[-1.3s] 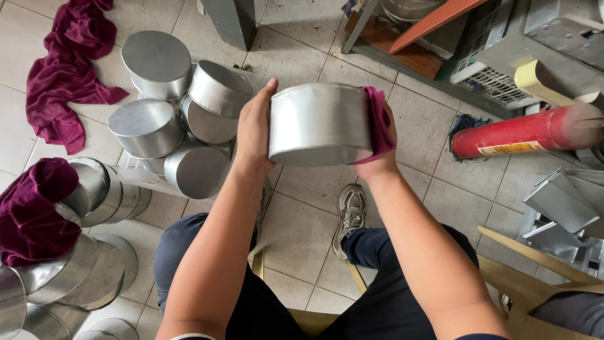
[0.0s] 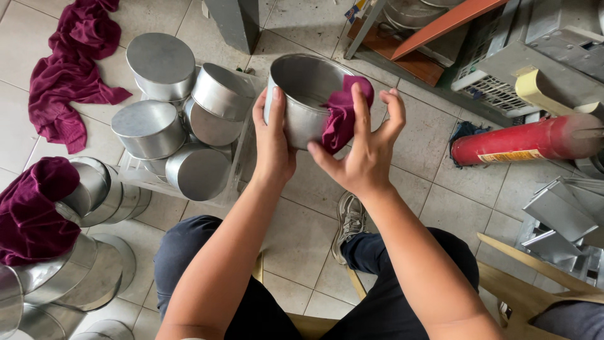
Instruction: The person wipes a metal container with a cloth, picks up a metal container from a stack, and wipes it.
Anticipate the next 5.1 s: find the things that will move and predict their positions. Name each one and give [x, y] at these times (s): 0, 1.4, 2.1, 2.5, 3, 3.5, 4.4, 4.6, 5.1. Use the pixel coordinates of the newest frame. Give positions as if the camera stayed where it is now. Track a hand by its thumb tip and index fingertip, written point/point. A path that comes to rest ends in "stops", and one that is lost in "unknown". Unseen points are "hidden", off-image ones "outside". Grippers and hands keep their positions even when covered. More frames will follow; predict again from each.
round metal container: [310, 99] [315, 98] [335, 113] [324, 116] [319, 106] [327, 119] [330, 116] [325, 105] [333, 104]
small maroon cloth: [345, 113] [399, 93] [353, 128] [330, 134] [354, 118] [324, 158] [363, 115] [339, 132] [362, 122]
left hand: [278, 87]/[271, 87] [325, 128]/[286, 63] [345, 148]/[315, 75] [323, 113]/[287, 67] [309, 107]/[286, 69] [318, 120]/[303, 80] [339, 130]/[323, 79] [332, 120]/[311, 71] [345, 140]/[329, 83]
right hand: [308, 143]/[357, 90] [419, 84]/[424, 68] [344, 125]/[328, 111] [336, 133]/[328, 128] [370, 99]/[361, 93] [334, 170]/[326, 175] [371, 101]/[351, 95] [336, 127]/[322, 122] [373, 99]/[353, 92]

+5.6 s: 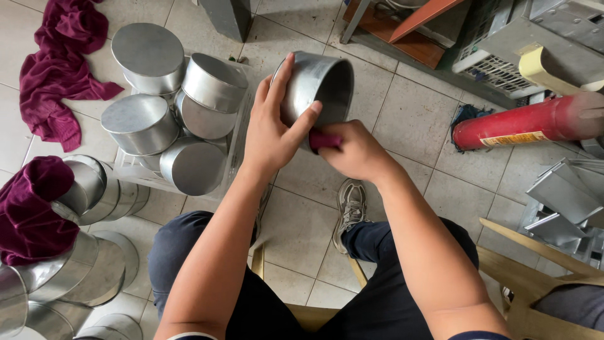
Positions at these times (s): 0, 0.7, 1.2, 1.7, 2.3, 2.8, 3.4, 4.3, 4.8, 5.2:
round metal container: [317, 94] [298, 88] [327, 86] [332, 114] [309, 131] [297, 138] [294, 122] [301, 126] [290, 144] [288, 142]
small maroon cloth: [325, 141] [322, 122] [359, 113] [390, 89] [380, 70] [311, 110] [319, 117] [334, 95] [310, 119] [309, 113]
left hand: [315, 107]/[290, 55] [306, 101]/[276, 52] [336, 134]/[303, 64] [292, 106]/[283, 53] [301, 87]/[285, 129] [294, 87]/[283, 128] [285, 83]/[273, 125] [295, 88]/[275, 128] [287, 85]/[278, 123] [277, 81]/[270, 124]
right hand: [325, 148]/[327, 153] [324, 116]/[314, 104] [354, 90]/[343, 80] [377, 86]/[373, 91] [374, 87]/[375, 102] [314, 117]/[308, 90] [326, 123]/[313, 104] [332, 106]/[326, 78] [308, 138]/[295, 108] [308, 136]/[295, 105]

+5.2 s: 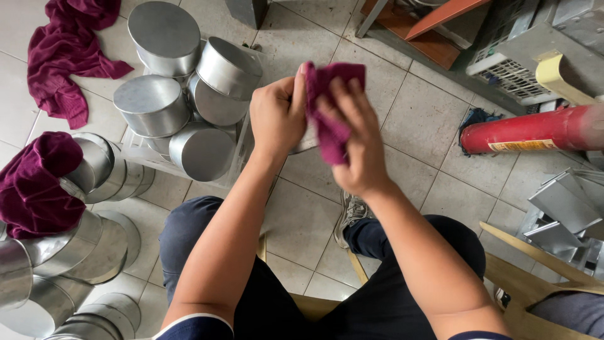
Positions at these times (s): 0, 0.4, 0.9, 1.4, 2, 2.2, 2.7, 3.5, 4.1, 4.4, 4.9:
round metal container: [308, 134] [317, 116] [319, 118] [297, 138] [320, 116] [290, 142] [308, 118] [306, 96] [301, 147] [314, 123] [346, 111]
small maroon cloth: [332, 106] [354, 96] [346, 102] [327, 116] [357, 95] [320, 120] [336, 95] [325, 116] [327, 117] [351, 104] [418, 95]
left hand: [302, 70]/[291, 114] [302, 67]/[277, 109] [308, 70]/[282, 112] [303, 67]/[285, 114] [305, 69]/[285, 115] [301, 67]/[282, 114] [302, 68]/[281, 115] [289, 68]/[296, 113] [307, 76]/[301, 121] [287, 62]/[295, 114] [272, 56]/[304, 95]
right hand: [329, 129]/[319, 97] [354, 107]/[353, 74] [346, 113]/[352, 78] [315, 144]/[303, 115] [352, 114]/[343, 78] [307, 161]/[302, 122] [321, 136]/[337, 85] [348, 121]/[341, 112] [333, 123]/[338, 80] [361, 97]/[362, 76] [422, 98]/[383, 91]

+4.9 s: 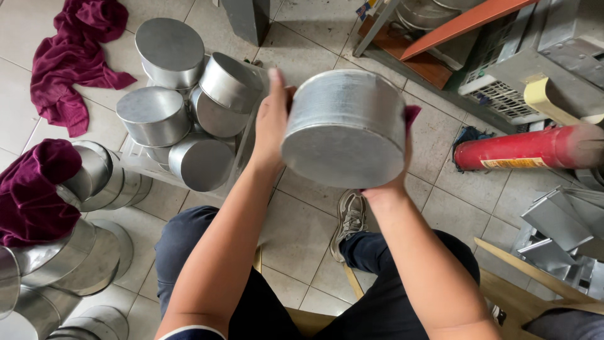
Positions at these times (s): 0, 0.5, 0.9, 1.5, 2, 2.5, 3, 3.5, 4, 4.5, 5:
round metal container: [343, 128] [339, 118] [334, 106] [335, 120] [331, 128] [353, 109] [357, 104] [344, 137] [335, 128] [322, 123] [320, 123]
small maroon cloth: [412, 115] [372, 131] [418, 103] [334, 149] [325, 167] [387, 126] [393, 147] [412, 114] [384, 91] [349, 107] [338, 127]
left hand: [275, 76]/[304, 113] [330, 105]/[318, 74] [331, 126]/[312, 68] [334, 129]/[323, 68] [336, 143]/[332, 91] [349, 154]/[363, 99] [324, 144]/[365, 111] [295, 76]/[332, 83] [309, 86]/[310, 107] [312, 94]/[307, 108] [312, 98]/[304, 115]
right hand: [415, 118]/[378, 111] [410, 115]/[384, 124] [503, 106]/[454, 81] [322, 160]/[325, 161] [322, 167]/[316, 172] [410, 97]/[383, 89] [407, 91]/[368, 81] [397, 100]/[383, 118] [380, 94]/[365, 109] [340, 125]/[343, 97] [333, 145]/[331, 131]

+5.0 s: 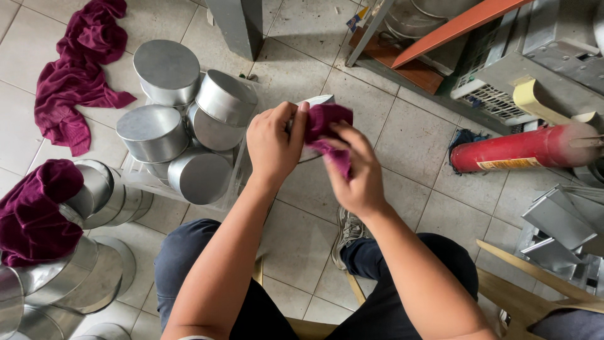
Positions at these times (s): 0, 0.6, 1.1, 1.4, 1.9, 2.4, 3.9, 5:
round metal container: [311, 130] [307, 134] [293, 142] [310, 137] [317, 144] [295, 151] [319, 137] [300, 115]
small maroon cloth: [329, 134] [334, 131] [321, 137] [334, 120] [339, 125] [320, 136] [356, 113] [334, 113]
left hand: [303, 107]/[296, 123] [325, 118]/[306, 124] [293, 98]/[293, 119] [300, 99]/[294, 128] [310, 106]/[296, 138] [296, 103]/[289, 133] [287, 95]/[289, 135] [262, 97]/[283, 111]
right hand: [326, 152]/[323, 138] [332, 144]/[325, 127] [319, 160]/[302, 142] [341, 136]/[327, 112] [349, 136]/[335, 115] [310, 167]/[302, 139] [356, 123]/[348, 99] [320, 145]/[314, 114]

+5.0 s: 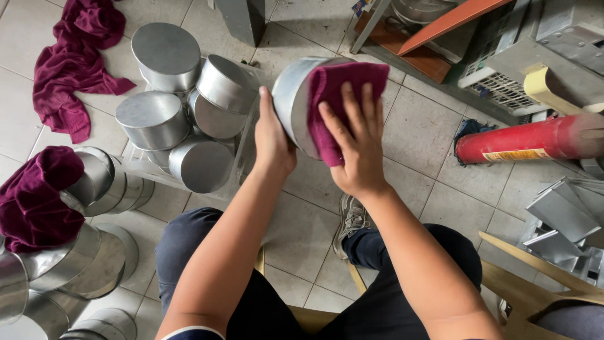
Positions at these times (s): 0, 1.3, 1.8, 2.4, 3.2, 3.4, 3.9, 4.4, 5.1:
round metal container: [304, 104] [307, 92] [319, 98] [325, 112] [314, 100] [332, 129] [334, 124] [348, 127] [342, 137]
small maroon cloth: [340, 102] [318, 116] [324, 127] [338, 126] [336, 116] [356, 107] [372, 128] [409, 125] [390, 130]
left hand: [265, 85]/[286, 100] [253, 79]/[277, 99] [260, 88]/[284, 105] [279, 99]/[299, 113] [264, 89]/[293, 104] [297, 102]/[313, 132] [289, 86]/[292, 121] [300, 86]/[312, 108] [328, 109]/[325, 110]
right hand: [324, 135]/[320, 103] [315, 174]/[308, 124] [315, 160]/[305, 131] [348, 128]/[369, 85] [318, 148]/[327, 103] [352, 131]/[361, 87] [376, 102]/[360, 103] [407, 90]/[384, 90] [393, 92]/[388, 110]

